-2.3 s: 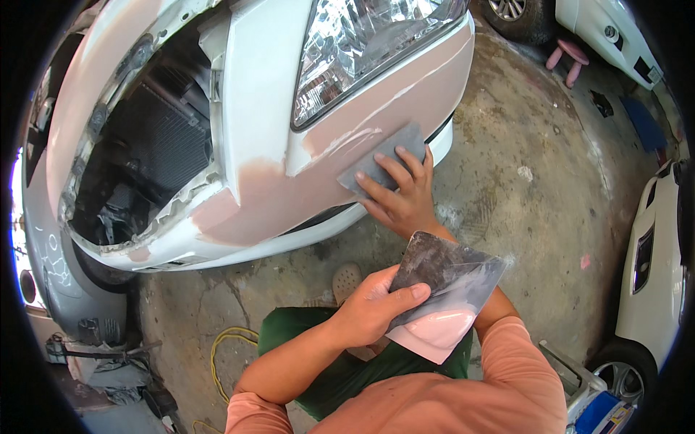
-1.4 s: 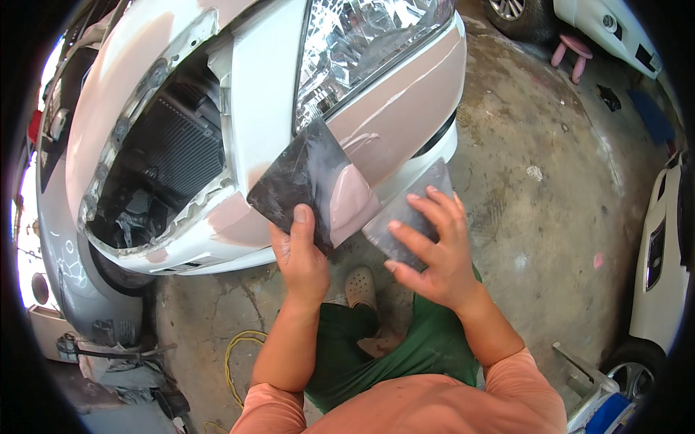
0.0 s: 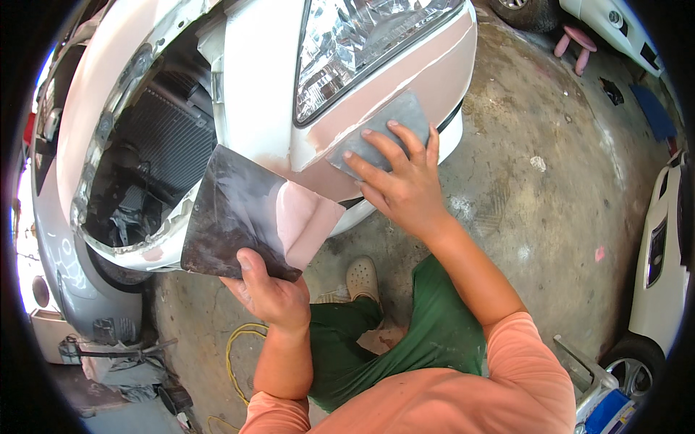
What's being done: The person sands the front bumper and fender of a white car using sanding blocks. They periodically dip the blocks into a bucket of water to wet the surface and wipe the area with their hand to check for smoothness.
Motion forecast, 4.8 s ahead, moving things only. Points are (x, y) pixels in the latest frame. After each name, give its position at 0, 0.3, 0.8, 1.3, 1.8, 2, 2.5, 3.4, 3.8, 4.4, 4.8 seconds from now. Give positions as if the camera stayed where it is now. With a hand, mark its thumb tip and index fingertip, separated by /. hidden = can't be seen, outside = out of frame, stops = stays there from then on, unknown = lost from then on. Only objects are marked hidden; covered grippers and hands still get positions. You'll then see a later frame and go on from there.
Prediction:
dark metal mixing plate with pink filler: (256, 215) (262, 214) (271, 216) (289, 206) (399, 205) (390, 195) (278, 185) (280, 203) (291, 205) (317, 197) (355, 179)
gray filler spreader: (380, 136) (392, 156) (394, 159) (415, 182) (452, 231) (487, 213) (441, 187) (414, 124) (420, 130) (428, 142) (441, 197)
left hand: (237, 255)/(215, 218) (246, 255)/(222, 217) (250, 255)/(227, 216) (264, 237)/(256, 200) (381, 198)/(387, 180) (369, 203)/(369, 177) (261, 218)/(246, 183) (252, 235)/(243, 201) (262, 233)/(252, 196) (285, 220)/(278, 187) (342, 204)/(336, 172)
right hand: (370, 188)/(355, 165) (378, 197)/(365, 178) (380, 197)/(371, 179) (405, 220)/(400, 192) (451, 283)/(445, 235) (471, 263)/(472, 222) (427, 236)/(427, 198) (400, 166)/(397, 136) (407, 167)/(404, 136) (412, 178)/(411, 151) (427, 244)/(428, 203)

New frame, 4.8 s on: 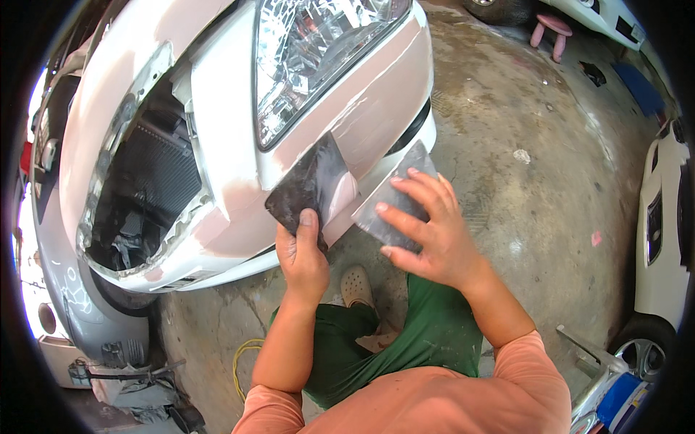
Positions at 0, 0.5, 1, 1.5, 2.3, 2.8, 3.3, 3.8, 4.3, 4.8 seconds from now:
dark metal mixing plate with pink filler: (315, 192) (271, 200) (271, 212) (280, 210) (427, 202) (444, 193) (437, 164) (439, 203) (432, 210) (436, 220)
gray filler spreader: (399, 200) (396, 157) (387, 143) (403, 171) (473, 231) (479, 210) (467, 250) (486, 227) (515, 192) (491, 212)
left hand: (305, 216)/(299, 188) (262, 229)/(245, 201) (253, 240)/(242, 210) (262, 234)/(251, 204) (408, 191)/(416, 179) (433, 196)/(442, 190) (424, 172)/(428, 164) (427, 192)/(434, 182) (421, 197)/(428, 186) (429, 203)/(438, 193)
right hand: (392, 246)/(384, 206) (387, 203)/(377, 171) (381, 187)/(373, 161) (398, 204)/(395, 174) (477, 254)/(470, 228) (485, 234)/(468, 217) (474, 273)/(462, 260) (483, 251)/(473, 236) (528, 179)/(523, 158) (503, 196)/(500, 177)

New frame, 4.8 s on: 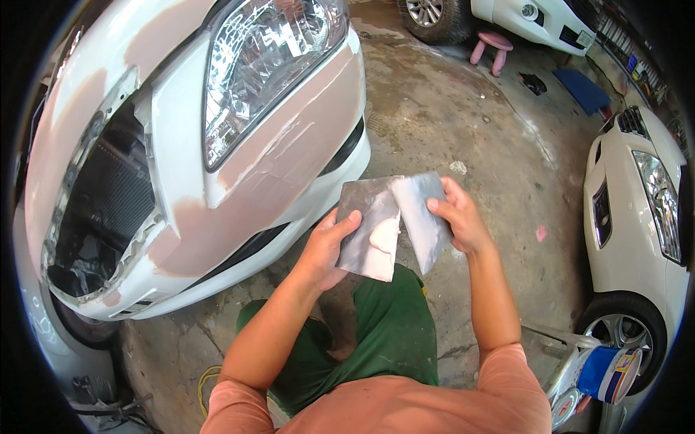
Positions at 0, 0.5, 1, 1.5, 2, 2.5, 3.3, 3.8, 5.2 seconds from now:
dark metal mixing plate with pink filler: (368, 228) (383, 222) (364, 207) (331, 181) (294, 256) (283, 264) (285, 261) (274, 266) (287, 266)
gray filler spreader: (421, 217) (477, 213) (421, 228) (381, 249) (406, 193) (328, 130) (327, 121) (336, 146) (343, 170)
left hand: (359, 212)/(369, 203) (373, 214)/(379, 206) (347, 202)/(347, 185) (322, 206)/(320, 186) (286, 265)/(285, 253) (278, 277)/(275, 269) (279, 274)/(275, 264) (269, 278)/(266, 266) (279, 279)/(275, 262)
right hand: (430, 201)/(428, 185) (483, 222)/(484, 194) (427, 254)/(413, 227) (397, 261)/(383, 237) (454, 187)/(414, 171) (328, 169)/(313, 141) (330, 160)/(314, 134) (335, 178)/(322, 156) (343, 203)/(331, 183)

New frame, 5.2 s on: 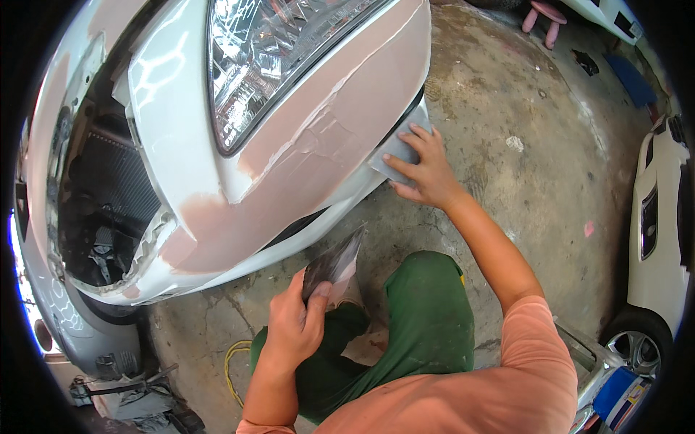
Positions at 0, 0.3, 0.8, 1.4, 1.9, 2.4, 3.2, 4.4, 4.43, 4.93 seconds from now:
dark metal mixing plate with pink filler: (335, 271) (324, 244) (318, 217) (240, 276) (232, 273) (230, 278) (225, 282) (214, 284) (215, 282) (323, 235)
gray filler spreader: (402, 143) (423, 209) (441, 224) (373, 133) (353, 107) (379, 172) (327, 143) (359, 184) (361, 184) (479, 208)
left hand: (324, 288)/(319, 266) (312, 252)/(313, 230) (313, 238)/(296, 204) (232, 317)/(197, 281) (221, 311)/(192, 278) (217, 311)/(190, 281) (217, 318)/(192, 288) (204, 318)/(181, 288) (205, 317)/(182, 286) (299, 244)/(296, 214)
right hand: (400, 183)/(387, 159) (425, 257)/(418, 201) (431, 276)/(424, 233) (371, 189)/(352, 155) (355, 164)/(331, 132) (376, 209)/(363, 187) (329, 196)/(304, 172) (357, 222)/(339, 203) (360, 223)/(344, 203) (508, 219)/(486, 189)

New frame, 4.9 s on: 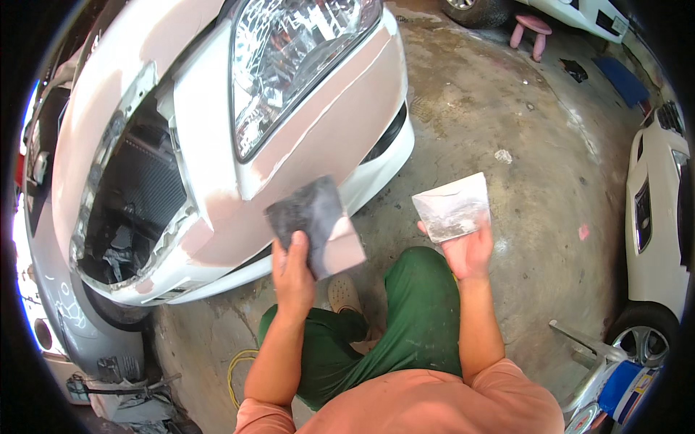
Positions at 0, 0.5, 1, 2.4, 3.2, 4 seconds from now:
dark metal mixing plate with pink filler: (316, 228) (379, 215) (384, 205) outside hidden hidden
gray filler spreader: (453, 207) (442, 231) (424, 252) (528, 308) (104, 385) hidden
left hand: (296, 233)/(295, 213) (365, 212)/(367, 197) (376, 211)/(374, 195) outside/(243, 411) unknown
right hand: (479, 215)/(458, 191) (453, 253)/(437, 229) (438, 274)/(411, 266) (538, 331)/(531, 298) (96, 392)/(97, 358) unknown

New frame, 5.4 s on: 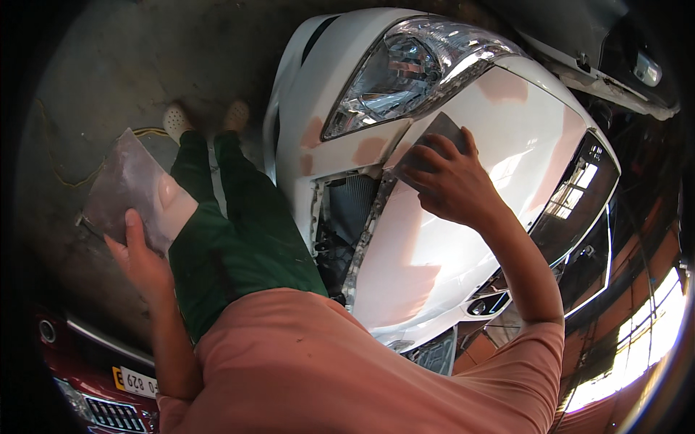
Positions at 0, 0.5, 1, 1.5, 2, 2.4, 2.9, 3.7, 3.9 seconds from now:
dark metal mixing plate with pink filler: (138, 195) (146, 196) (145, 199) (146, 199) (147, 198) (151, 199) (156, 201) (155, 194) (148, 199)
gray filler spreader: (428, 151) (434, 154) (414, 152) (426, 151) (437, 149) (415, 147) (437, 145) (443, 180) (438, 134)
left hand: (126, 209)/(114, 199) (134, 214)/(127, 198) (137, 216)/(122, 202) (137, 215)/(130, 200) (138, 215)/(130, 200) unknown
right hand: (427, 194)/(410, 173) (433, 195)/(417, 178) (415, 191)/(399, 174) (431, 187)/(418, 168) (438, 188)/(425, 167) (419, 187)/(402, 167) (434, 183)/(424, 159) (439, 215)/(429, 189) (427, 169)/(420, 138)

